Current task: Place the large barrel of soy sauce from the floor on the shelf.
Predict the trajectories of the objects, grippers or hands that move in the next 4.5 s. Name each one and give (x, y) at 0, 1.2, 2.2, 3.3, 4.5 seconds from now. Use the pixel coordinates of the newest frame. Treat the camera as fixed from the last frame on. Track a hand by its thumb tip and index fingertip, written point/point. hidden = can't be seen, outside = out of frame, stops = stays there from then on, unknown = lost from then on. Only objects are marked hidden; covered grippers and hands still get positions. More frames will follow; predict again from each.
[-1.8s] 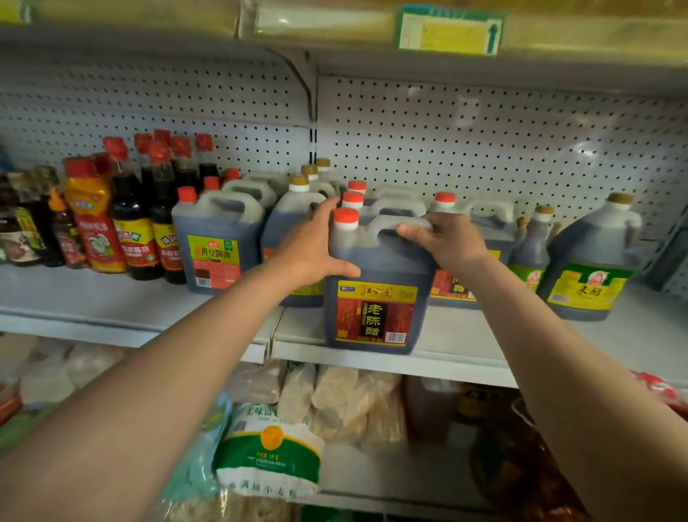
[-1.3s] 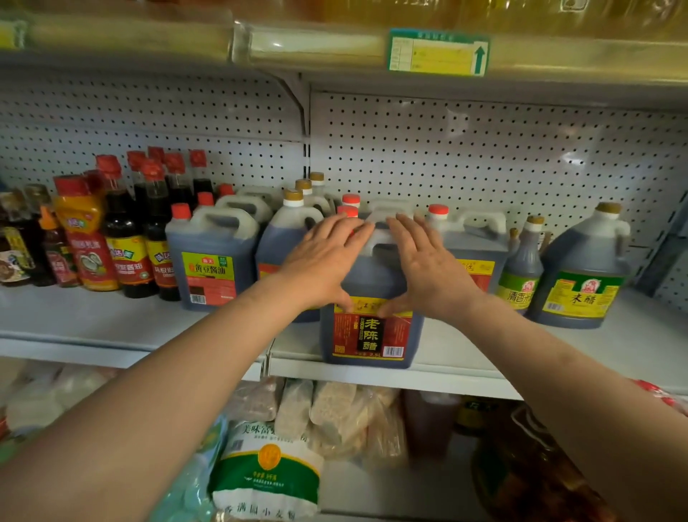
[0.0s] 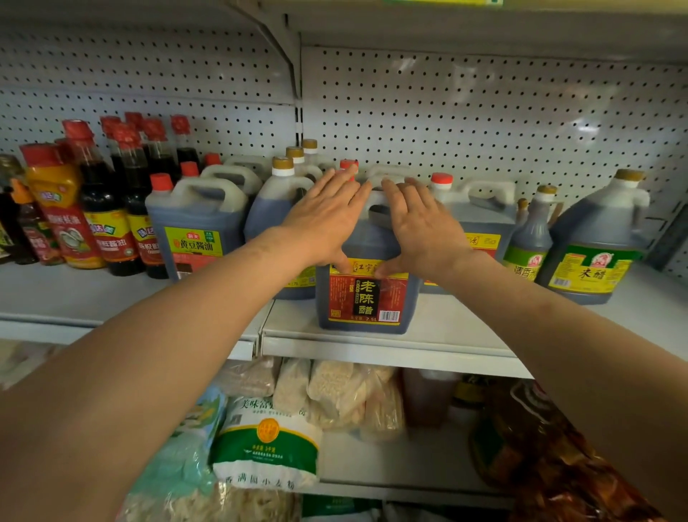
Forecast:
large dark jug with red cap and red-yellow label: (368, 267) (369, 242) stops
left hand: (350, 272)/(366, 176) (355, 258)/(368, 172) (265, 340)/(259, 279) outside outside
right hand: (371, 278)/(389, 177) (387, 257)/(392, 174) (319, 357)/(344, 275) outside outside

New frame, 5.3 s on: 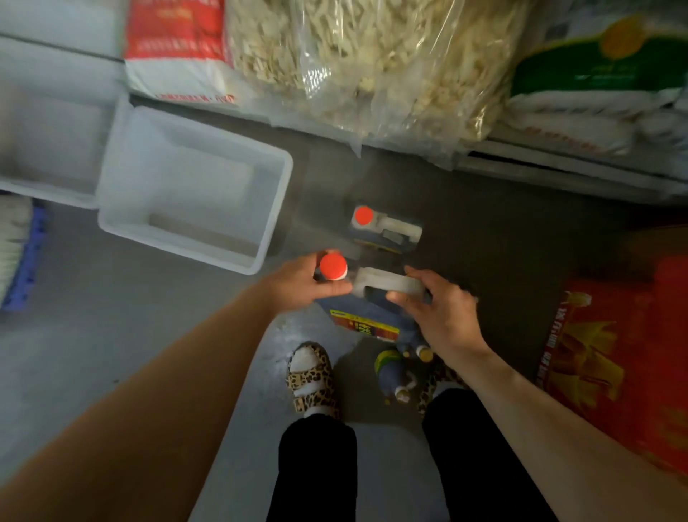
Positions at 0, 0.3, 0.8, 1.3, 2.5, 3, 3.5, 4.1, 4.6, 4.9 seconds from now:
large dark jug with red cap and red-yellow label: (371, 303) (443, 272) hidden hidden hidden hidden hidden hidden hidden hidden
left hand: (349, 287)/(346, 259) (419, 232)/(416, 158) unknown
right hand: (390, 287)/(405, 264) (553, 246)/(572, 182) unknown

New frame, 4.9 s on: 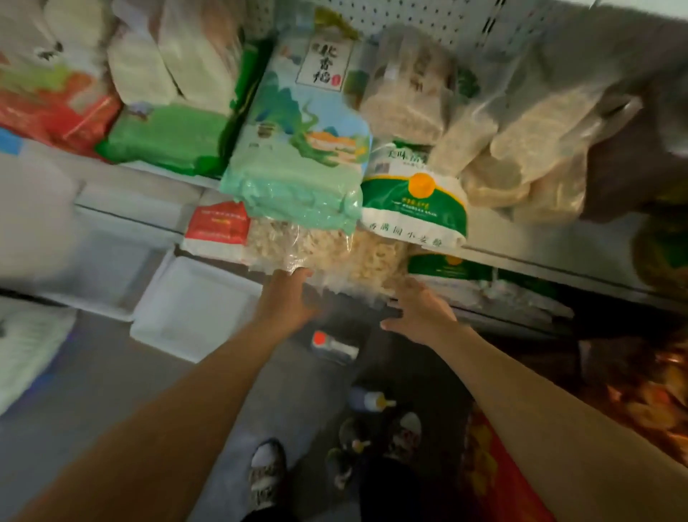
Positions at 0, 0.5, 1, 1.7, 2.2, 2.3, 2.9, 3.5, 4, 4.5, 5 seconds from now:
large dark jug with red cap and red-yellow label: (335, 348) (335, 348) (334, 345) (329, 351) (375, 327) (403, 312) outside outside outside outside outside
left hand: (321, 311)/(310, 274) (323, 346)/(314, 326) (326, 351)/(324, 328) (318, 347)/(315, 330) (363, 297)/(356, 271) (394, 269)/(385, 237) unknown
right hand: (379, 323)/(388, 279) (348, 342)/(355, 332) (344, 356)/(348, 346) (338, 344)/(346, 331) (399, 304)/(416, 294) (443, 280)/(463, 280) unknown

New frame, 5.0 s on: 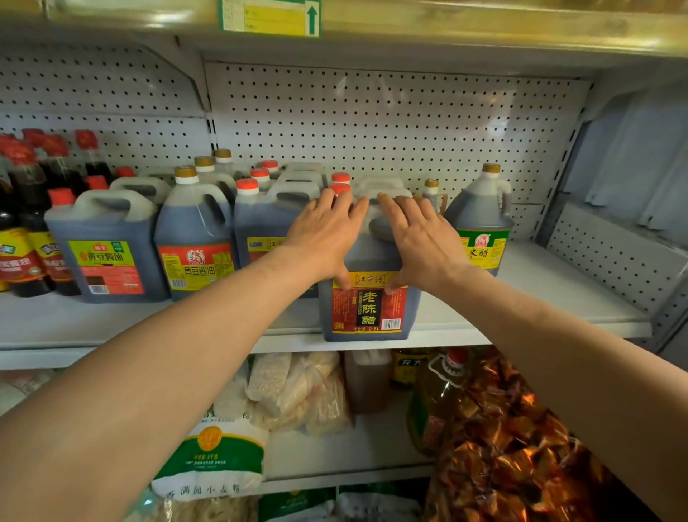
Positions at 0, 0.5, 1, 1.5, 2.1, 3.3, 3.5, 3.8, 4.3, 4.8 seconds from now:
large dark jug with red cap and red-yellow label: (369, 274) (370, 258) (365, 241) (365, 240) (351, 240) hidden hidden hidden hidden hidden
left hand: (350, 289)/(359, 195) (354, 269)/(361, 187) (351, 251)/(358, 177) (350, 249)/(357, 175) (320, 259)/(309, 204) outside outside outside outside outside
right hand: (385, 295)/(386, 194) (384, 273)/(386, 184) (377, 255)/(379, 179) (378, 255)/(381, 179) (370, 261)/(380, 200) outside outside outside outside outside

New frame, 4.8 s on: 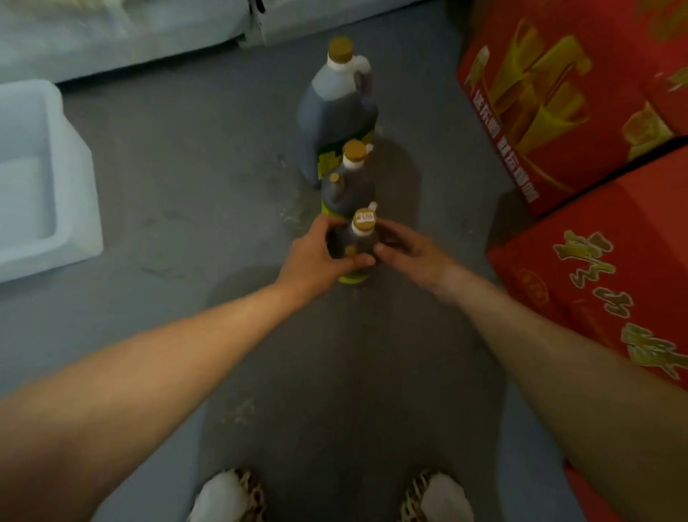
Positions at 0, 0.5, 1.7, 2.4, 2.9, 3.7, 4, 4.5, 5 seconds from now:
small spouted vinegar bottle with green-yellow label: (354, 249) (386, 264) (420, 239) (412, 230) (412, 252) hidden hidden hidden hidden
small spouted vinegar bottle with green-yellow label: (347, 188) (347, 188) (348, 187) (343, 221) (319, 254) hidden hidden hidden hidden
left hand: (376, 261)/(348, 229) (387, 200)/(388, 225) (370, 216)/(330, 177) (350, 214)/(346, 214) (324, 240)/(325, 260) unknown
right hand: (374, 253)/(373, 223) (390, 276)/(377, 261) (424, 243)/(410, 239) (417, 234)/(402, 236) (416, 261)/(399, 259) unknown

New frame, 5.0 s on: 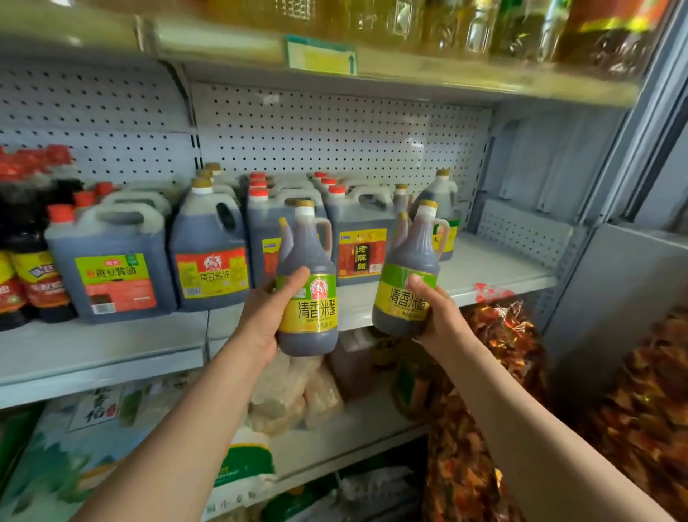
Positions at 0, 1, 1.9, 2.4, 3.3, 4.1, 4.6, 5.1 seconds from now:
small spouted vinegar bottle with green-yellow label: (409, 278) (427, 234) (419, 232) (420, 232) (432, 195) (432, 195) hidden hidden
small spouted vinegar bottle with green-yellow label: (306, 288) (371, 258) (374, 256) (373, 257) (423, 254) (428, 251) (426, 251) (420, 246)
left hand: (311, 274)/(306, 274) (382, 257)/(354, 250) (384, 258)/(361, 245) (384, 259)/(359, 247) (425, 261)/(405, 249) (443, 228)/(435, 194) (439, 223)/(437, 201) (435, 220)/(431, 198)
right hand: (406, 279)/(401, 273) (416, 250)/(413, 239) (409, 248)/(404, 236) (409, 247)/(403, 237) (433, 276)/(429, 258) (428, 276)/(428, 259) (426, 275)/(427, 260) (420, 271)/(421, 255)

